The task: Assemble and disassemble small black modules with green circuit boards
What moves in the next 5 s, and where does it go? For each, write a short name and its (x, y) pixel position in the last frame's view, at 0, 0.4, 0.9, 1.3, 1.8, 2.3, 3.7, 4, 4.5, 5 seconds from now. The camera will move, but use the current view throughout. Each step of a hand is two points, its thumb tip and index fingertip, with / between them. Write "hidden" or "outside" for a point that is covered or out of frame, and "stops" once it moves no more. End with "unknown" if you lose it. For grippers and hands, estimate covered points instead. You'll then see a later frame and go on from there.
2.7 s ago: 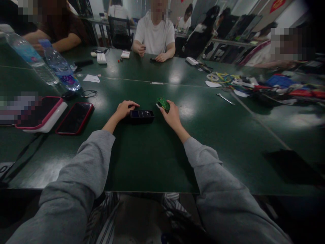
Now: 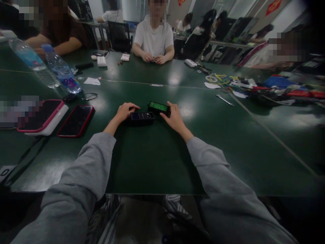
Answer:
green circuit board with small screen: (159, 106) (159, 106) (169, 104) stops
black module casing: (158, 108) (159, 108) (168, 106) stops
black module casing: (142, 118) (142, 118) (142, 118) (140, 117) (154, 108) (154, 107) (153, 107) (150, 108) stops
right hand: (161, 113)/(165, 102) (161, 114)/(165, 107) (169, 108)/(177, 105) (147, 124)/(143, 113) (153, 114)/(157, 107) (153, 117)/(153, 105) (153, 118)/(153, 110) stops

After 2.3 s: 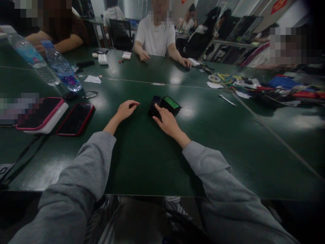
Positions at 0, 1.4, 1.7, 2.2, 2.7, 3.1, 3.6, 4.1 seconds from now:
black module casing: (155, 106) (154, 106) (152, 107) (152, 107) (151, 107) (147, 108) stops
right hand: (154, 116)/(154, 104) (155, 117)/(155, 109) (154, 118)/(154, 110) (154, 117)/(153, 110) (153, 119)/(153, 109) (152, 121)/(150, 110) (151, 122)/(149, 107) (151, 122)/(149, 107)

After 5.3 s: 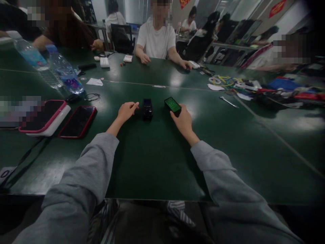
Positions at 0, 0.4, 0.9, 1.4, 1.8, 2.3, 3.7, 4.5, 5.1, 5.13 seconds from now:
black module casing: (172, 106) (170, 107) (174, 106) (170, 108) (174, 107) (168, 106) (186, 106) stops
black module casing: (147, 109) (147, 109) (147, 109) (147, 109) (147, 109) (147, 109) (147, 109) (147, 108) (162, 101) (162, 104)
right hand: (171, 112)/(178, 105) (170, 113)/(176, 106) (173, 113)/(178, 105) (171, 113)/(176, 105) (176, 114)/(177, 102) (167, 116)/(168, 104) (187, 108)/(191, 101) (143, 116)/(148, 104) (160, 109)/(166, 97) (159, 110)/(165, 99)

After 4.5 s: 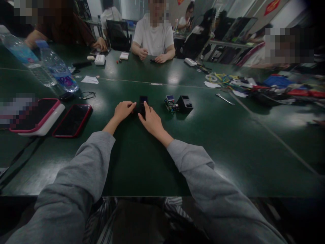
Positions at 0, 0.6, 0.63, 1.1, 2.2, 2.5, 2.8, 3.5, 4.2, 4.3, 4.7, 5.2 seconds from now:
black module casing: (143, 105) (159, 98) (158, 101) (155, 99) (154, 101) stops
left hand: (136, 103)/(134, 110) (136, 103)/(135, 109) (136, 103)/(135, 109) (136, 103)/(136, 109) (142, 109)/(137, 105) stops
right hand: (140, 114)/(145, 102) (156, 106)/(162, 95) (156, 107)/(162, 96) (149, 110)/(147, 104) (157, 110)/(156, 103) (155, 111)/(155, 103) (155, 112)/(155, 103) (157, 111)/(157, 101) (168, 110)/(165, 105) (168, 110)/(165, 105) (167, 110)/(165, 105) (184, 105)/(185, 98)

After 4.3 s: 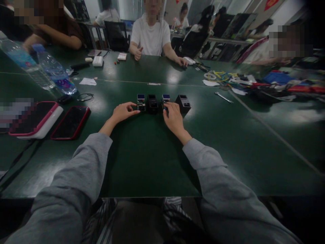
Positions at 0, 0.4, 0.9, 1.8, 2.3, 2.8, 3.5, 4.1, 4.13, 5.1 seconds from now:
right hand: (165, 110)/(163, 105) (165, 110)/(162, 105) (182, 104)/(183, 98) (179, 106)/(181, 101) (180, 105)/(180, 100) (168, 109)/(167, 104) (168, 109)/(166, 105) (178, 106)/(180, 100) (177, 107)/(180, 100) (177, 109)/(179, 101)

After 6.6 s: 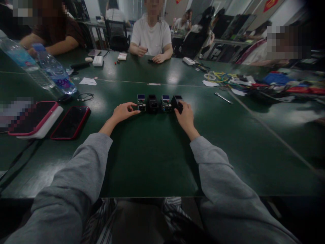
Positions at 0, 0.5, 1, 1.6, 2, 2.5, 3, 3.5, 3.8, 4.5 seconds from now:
black module casing: (177, 102) (179, 102) (179, 104) (179, 102) (178, 104) (179, 104) (247, 146) (281, 154) (283, 160) (283, 160)
right hand: (176, 110)/(179, 102) (181, 105)/(183, 101) (179, 104)/(186, 102) (187, 102)/(185, 103) (186, 101)/(184, 104) (178, 110)/(184, 103) (246, 153)/(252, 144) (253, 141)/(284, 126) (174, 120)/(178, 107) (170, 111)/(172, 106)

